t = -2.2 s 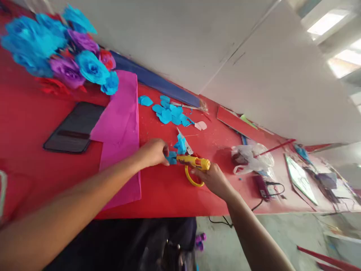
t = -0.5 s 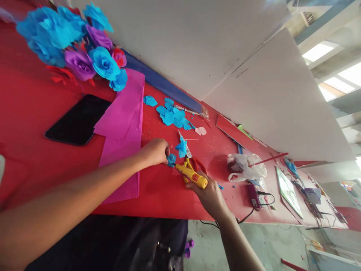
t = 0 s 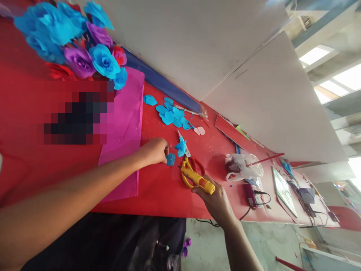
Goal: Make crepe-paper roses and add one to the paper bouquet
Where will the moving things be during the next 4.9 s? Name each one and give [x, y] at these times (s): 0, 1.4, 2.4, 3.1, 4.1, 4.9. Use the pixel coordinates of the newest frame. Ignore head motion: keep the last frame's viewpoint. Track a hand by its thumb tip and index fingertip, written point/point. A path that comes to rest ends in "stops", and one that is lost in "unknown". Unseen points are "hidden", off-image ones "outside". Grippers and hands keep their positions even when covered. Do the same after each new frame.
yellow hot glue gun: [199, 180] [210, 159] [212, 164] stops
blue crepe-paper rose: [181, 147] [178, 127] [168, 102] [166, 105] [166, 115] [169, 122]
blue crepe-paper petal: [171, 159] [179, 156] [200, 122] [194, 123] [189, 127] [193, 126]
left hand: [165, 161]/[166, 157] [173, 141]/[170, 142] [168, 113]/[172, 120] [171, 118]/[167, 118] [174, 127]/[170, 126] [175, 131]/[175, 127]
right hand: [192, 185]/[196, 186] [208, 165]/[210, 163] [210, 128]/[202, 126] [198, 126]/[194, 128] [194, 129]/[189, 128] [195, 130]/[187, 128]

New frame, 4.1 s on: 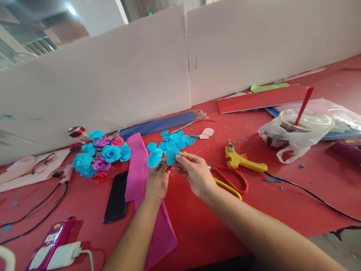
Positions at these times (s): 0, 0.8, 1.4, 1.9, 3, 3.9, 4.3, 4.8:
blue crepe-paper rose: [155, 158] [162, 160] [162, 162] [161, 161] [165, 152] [161, 152] [165, 153] [167, 155]
left hand: [167, 161]/[165, 162] [171, 162]/[171, 158] [167, 164]/[169, 168] [170, 165]/[170, 162] [173, 165]/[177, 164] [168, 163]/[168, 164] [169, 166]/[168, 166] [170, 169]/[171, 170]
right hand: [175, 156]/[175, 156] [176, 156]/[171, 158] [180, 158]/[172, 156] [167, 165]/[168, 161] [171, 159]/[173, 161] [170, 161]/[172, 159] [170, 164]/[170, 163] [168, 164]/[172, 170]

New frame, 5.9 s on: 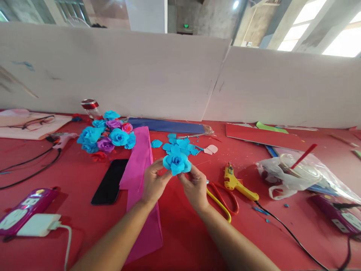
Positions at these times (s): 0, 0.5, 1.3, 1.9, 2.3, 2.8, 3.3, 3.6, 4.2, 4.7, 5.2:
blue crepe-paper rose: [177, 162] [181, 158] [187, 160] [185, 160] [183, 160] [180, 167] [177, 160] [172, 166] [174, 167] [167, 162] [171, 157]
left hand: [176, 168]/[179, 162] [176, 165]/[175, 163] [175, 167]/[174, 166] [172, 166]/[172, 160] [169, 162]/[169, 164] [168, 161]/[171, 172] [178, 168]/[179, 163] [170, 170]/[174, 168] [170, 171]/[175, 174] [174, 166]/[173, 162] [173, 165]/[170, 165]
right hand: [178, 171]/[176, 173] [183, 167]/[182, 167] [188, 165]/[187, 166] [186, 167]/[187, 169] [185, 168]/[184, 171] [182, 170]/[178, 169] [179, 166]/[175, 165] [179, 165]/[176, 166] [186, 161]/[182, 166] [190, 157]/[186, 160] [177, 166]/[174, 165]

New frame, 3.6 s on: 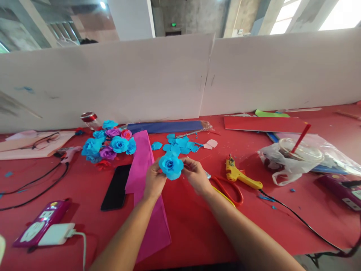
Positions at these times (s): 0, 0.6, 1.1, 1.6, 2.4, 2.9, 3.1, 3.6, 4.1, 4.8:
blue crepe-paper rose: [171, 165] [174, 166] [167, 162] [169, 156] [170, 160] [173, 161] stops
left hand: [170, 169]/[173, 167] [170, 171]/[175, 172] [174, 165]/[172, 162] [172, 164]/[169, 165] [174, 165]/[173, 157] [172, 166]/[171, 162] [171, 167]/[170, 162] [174, 166]/[171, 162] [177, 167]/[176, 168] [176, 165]/[179, 165]
right hand: [177, 164]/[175, 165] [182, 159]/[180, 164] [187, 154]/[184, 158] [176, 165]/[173, 164] [178, 165]/[180, 163] [179, 164]/[180, 165] [180, 165]/[184, 163] [182, 164]/[189, 160] [177, 167]/[179, 162] [179, 166]/[179, 165]

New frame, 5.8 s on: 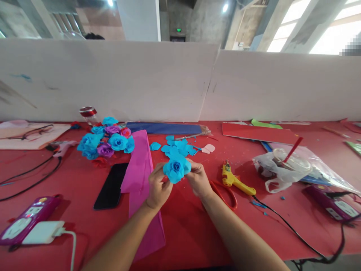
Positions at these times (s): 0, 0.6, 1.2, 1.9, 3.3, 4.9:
blue crepe-paper rose: [177, 168] [180, 163] [176, 168] [177, 166] [174, 157] hidden
left hand: [174, 172]/[177, 178] [167, 163]/[170, 162] [166, 162]/[168, 168] [167, 164]/[170, 168] [174, 165]/[173, 163] unknown
right hand: [179, 171]/[179, 174] [181, 168]/[181, 165] [177, 170]/[177, 170] [178, 169]/[179, 167] [179, 165]/[178, 165] [173, 174]/[167, 173]

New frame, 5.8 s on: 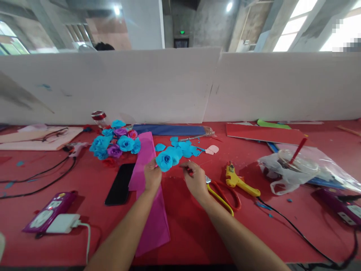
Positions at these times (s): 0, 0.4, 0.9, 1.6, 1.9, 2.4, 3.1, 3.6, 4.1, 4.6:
yellow hot glue gun: [237, 181] [237, 181] [237, 181] [237, 181] [237, 181] [237, 181] [237, 181] [237, 181] [236, 181] [221, 187]
blue crepe-paper rose: [166, 160] [164, 158] [165, 158] [165, 157] [156, 151] [154, 150] [157, 153] [158, 158] [164, 163] [177, 166]
blue crepe-paper petal: hidden hidden hidden hidden hidden [182, 150] [181, 157] [177, 167] [181, 184] [182, 186]
left hand: [166, 162]/[167, 164] [162, 161]/[163, 166] [164, 161]/[163, 166] [166, 161]/[165, 159] [162, 157]/[160, 154] [161, 156]/[159, 154] [166, 158]/[163, 158] [177, 163]/[174, 165] [182, 178]/[177, 176] [184, 183]/[180, 182]
right hand: [185, 170]/[178, 166] [184, 173]/[175, 172] [180, 177]/[170, 177] [181, 175]/[172, 174] [196, 156]/[192, 155] [180, 153]/[181, 153] [183, 155]/[183, 153] [180, 163]/[178, 161] [243, 187]/[239, 177] [218, 196]/[214, 190]

